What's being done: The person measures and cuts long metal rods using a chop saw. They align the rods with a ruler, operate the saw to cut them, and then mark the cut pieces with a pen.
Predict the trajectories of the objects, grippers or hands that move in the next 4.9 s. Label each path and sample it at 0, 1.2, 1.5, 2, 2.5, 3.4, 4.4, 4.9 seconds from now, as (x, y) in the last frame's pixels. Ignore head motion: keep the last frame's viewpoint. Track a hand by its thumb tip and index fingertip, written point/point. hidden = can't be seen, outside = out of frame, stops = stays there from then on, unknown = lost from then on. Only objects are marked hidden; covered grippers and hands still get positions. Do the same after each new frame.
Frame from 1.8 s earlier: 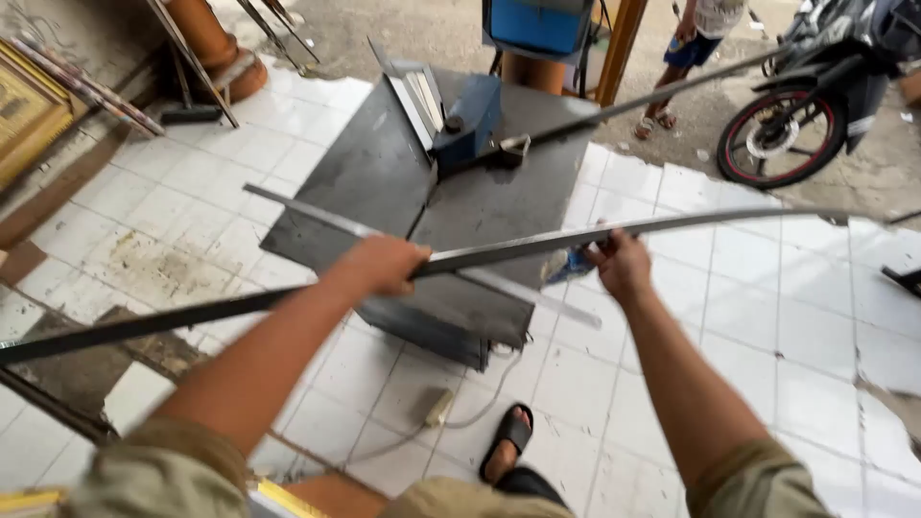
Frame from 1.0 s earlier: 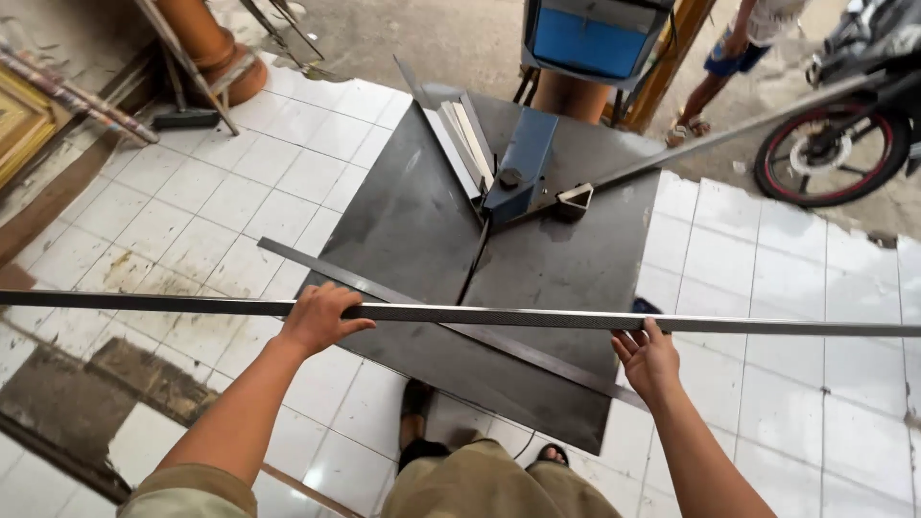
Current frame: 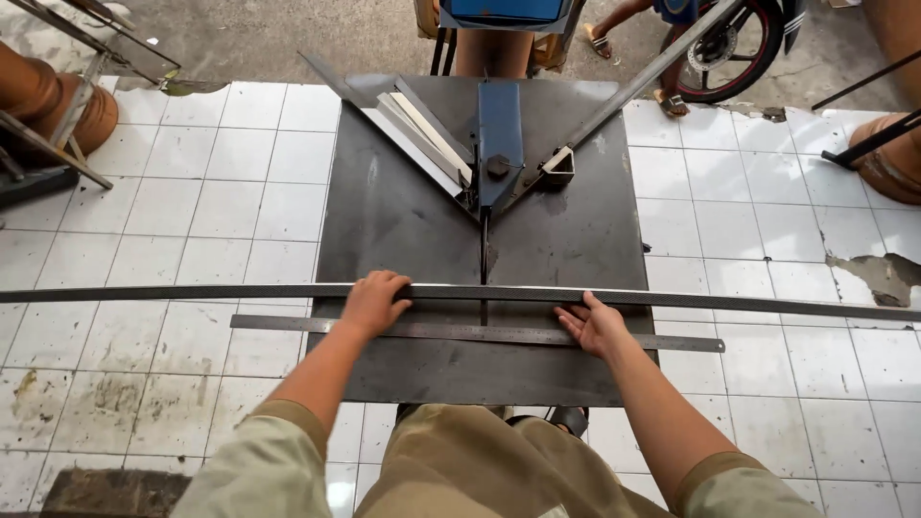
long black moulding strip: (475, 292) (466, 304) (466, 314) (472, 320) (472, 320) (472, 320) (472, 320) (511, 367)
small metal locking pin: hidden (486, 72) (486, 72) (486, 72) (486, 72) (490, 32) (542, 155) (549, 182)
left hand: (407, 302)/(409, 283) (425, 312)/(423, 292) (422, 311)/(416, 303) (474, 158)/(474, 146) (518, 107)/(501, 86) (509, 116)/(500, 81) (509, 138)/(499, 103) (533, 265)/(531, 271)
right hand: (588, 292)/(581, 301) (542, 309)/(543, 299) (535, 314)/(538, 306) (563, 163)/(566, 175) (524, 58)/(527, 61) (492, 40)/(498, 48) (553, 151)/(561, 149) (547, 360)/(553, 344)

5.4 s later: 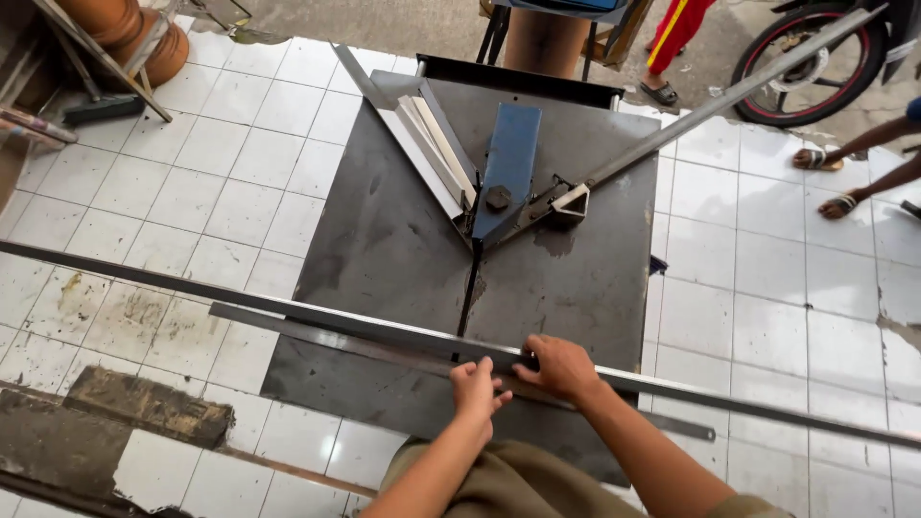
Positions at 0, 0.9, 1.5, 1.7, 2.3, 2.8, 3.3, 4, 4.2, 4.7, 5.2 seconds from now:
long black moulding strip: (453, 345) (463, 323) (380, 225) (390, 221) (367, 202) (417, 220) (416, 203) (423, 202) (422, 195) (405, 176) (408, 174)
left hand: (486, 361)/(482, 367) (428, 307)/(421, 311) (429, 270)/(423, 265) (409, 249)/(399, 241) (402, 250)/(377, 228) (405, 213)/(386, 190) (422, 222)/(397, 186) (429, 215)/(402, 183) (423, 199)/(397, 169) (445, 244)/(419, 207) (440, 228)/(418, 192)
right hand: (518, 367)/(531, 355) (522, 374)/(519, 345) (473, 348)/(477, 320) (476, 348)/(482, 316) (463, 357)/(485, 368) (515, 411)/(524, 387) (493, 367)/(506, 352) (516, 365)/(523, 335) (529, 376)/(535, 344) (498, 337)/(504, 309) (494, 294)/(493, 286)

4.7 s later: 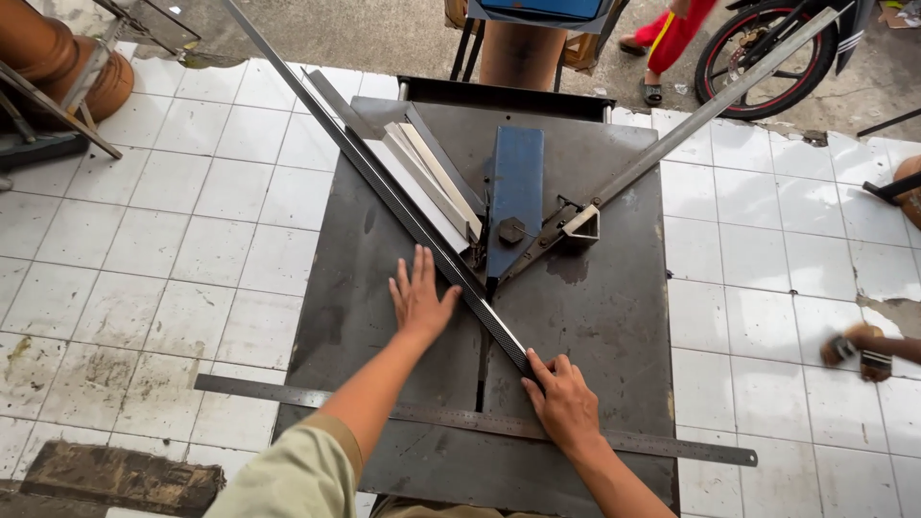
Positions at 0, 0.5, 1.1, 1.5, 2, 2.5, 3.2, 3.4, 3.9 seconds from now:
long black moulding strip: (403, 213) (405, 209) (394, 187) (392, 190) (383, 176) (379, 175) stops
left hand: (458, 287)/(426, 248) (450, 268)/(421, 230) (414, 215)/(385, 186) (469, 285)/(440, 251) (419, 220)/(394, 191) (441, 242)/(408, 210) stops
right hand: (527, 383)/(530, 352) (518, 336)/(514, 326) (526, 361)/(523, 337) (527, 362)/(525, 338) stops

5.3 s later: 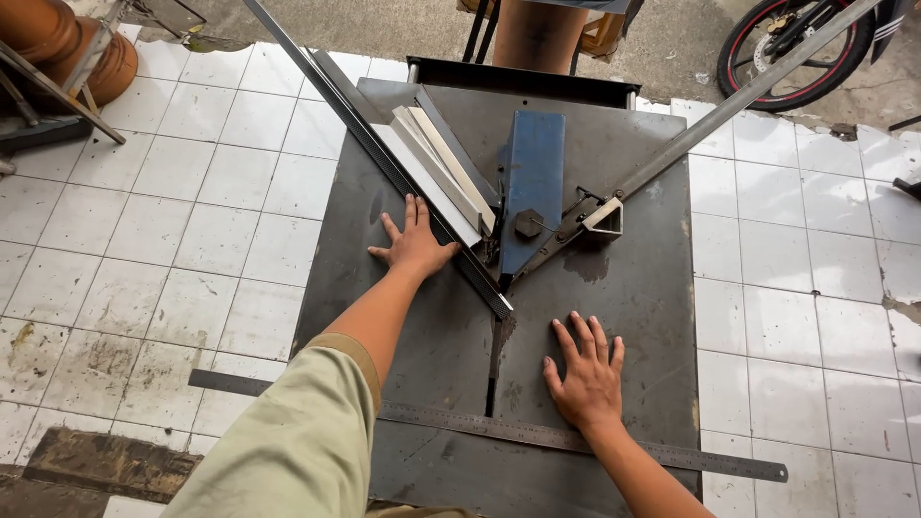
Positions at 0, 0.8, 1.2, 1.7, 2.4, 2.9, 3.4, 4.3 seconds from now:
long black moulding strip: (378, 157) (382, 148) (392, 117) (372, 141) (423, 230) (463, 290) (500, 346) (533, 378)
left hand: (459, 245)/(417, 200) (459, 236)/(420, 190) (462, 197)/(426, 156) (455, 243)/(423, 198) (491, 366)/(521, 320) (377, 291)/(383, 241) (444, 328)/(448, 317) (518, 392)/(525, 370)
right hand: (548, 361)/(556, 322) (547, 351)/(556, 315) (549, 308)/(556, 275) (519, 334)/(530, 312) (562, 390)/(565, 361) unknown

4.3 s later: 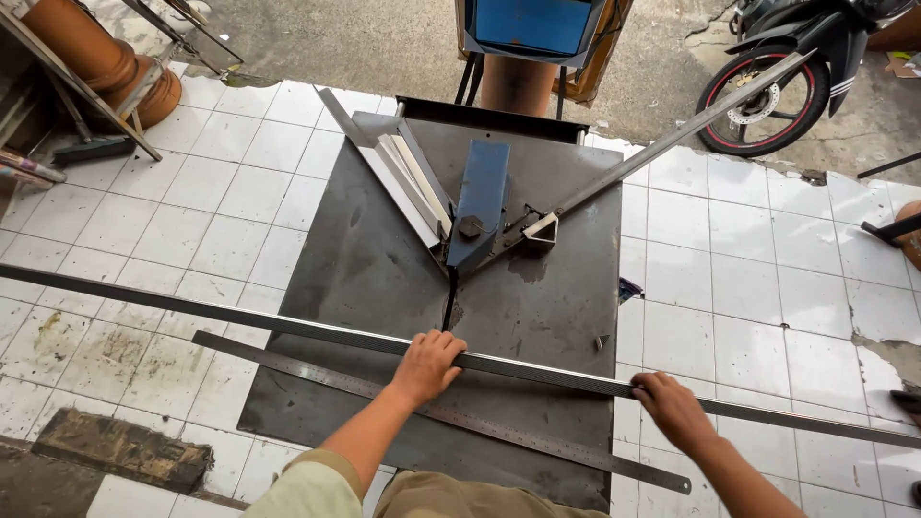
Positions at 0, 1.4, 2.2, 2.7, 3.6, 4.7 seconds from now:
long black moulding strip: (468, 360) (638, 371) (734, 370) (696, 367) (647, 362) (585, 327)
left hand: (454, 370)/(460, 350) (638, 370)/(635, 395) (802, 414)/(771, 357) (737, 422)/(734, 362) (627, 413)/(615, 391) (542, 357)/(533, 345)
right hand: (633, 391)/(630, 384) (698, 347)/(692, 351) (801, 287)/(813, 282) (805, 264)/(820, 262) (674, 325)/(664, 333) (605, 294)/(615, 321)

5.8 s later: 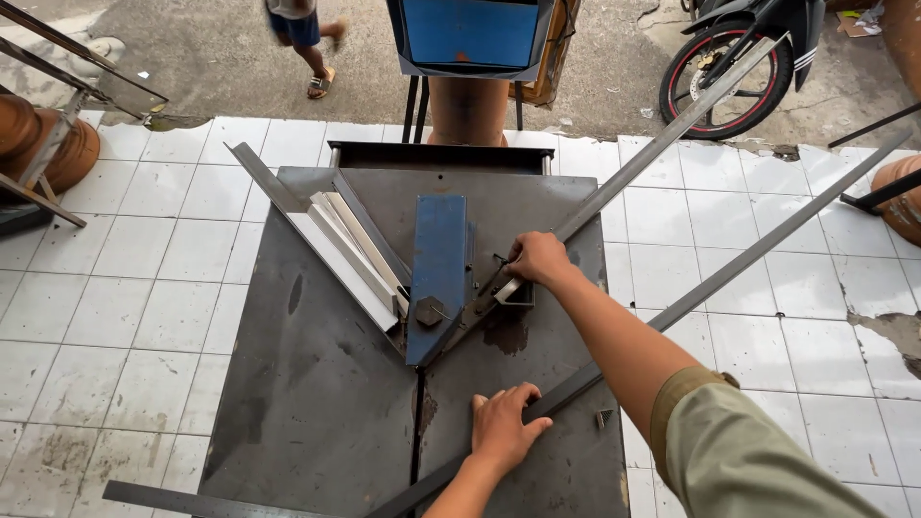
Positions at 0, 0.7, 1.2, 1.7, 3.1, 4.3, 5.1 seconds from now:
long black moulding strip: (568, 388) (577, 381) (610, 399) (618, 409) (577, 426) (544, 426) (511, 374)
triangular metal stop block: (514, 291) (617, 194) stops
left hand: (547, 418)/(534, 404) (549, 417)/(537, 401) (565, 456)/(550, 431) outside (588, 487)/(578, 468) (525, 468)/(506, 450) (354, 416)/(348, 403)
right hand: (502, 270)/(510, 261) (597, 214)/(616, 205) (673, 337)/(703, 341) (708, 305)/(697, 299) (830, 362)/(822, 370) (838, 388)/(823, 379) (852, 357)/(833, 344)

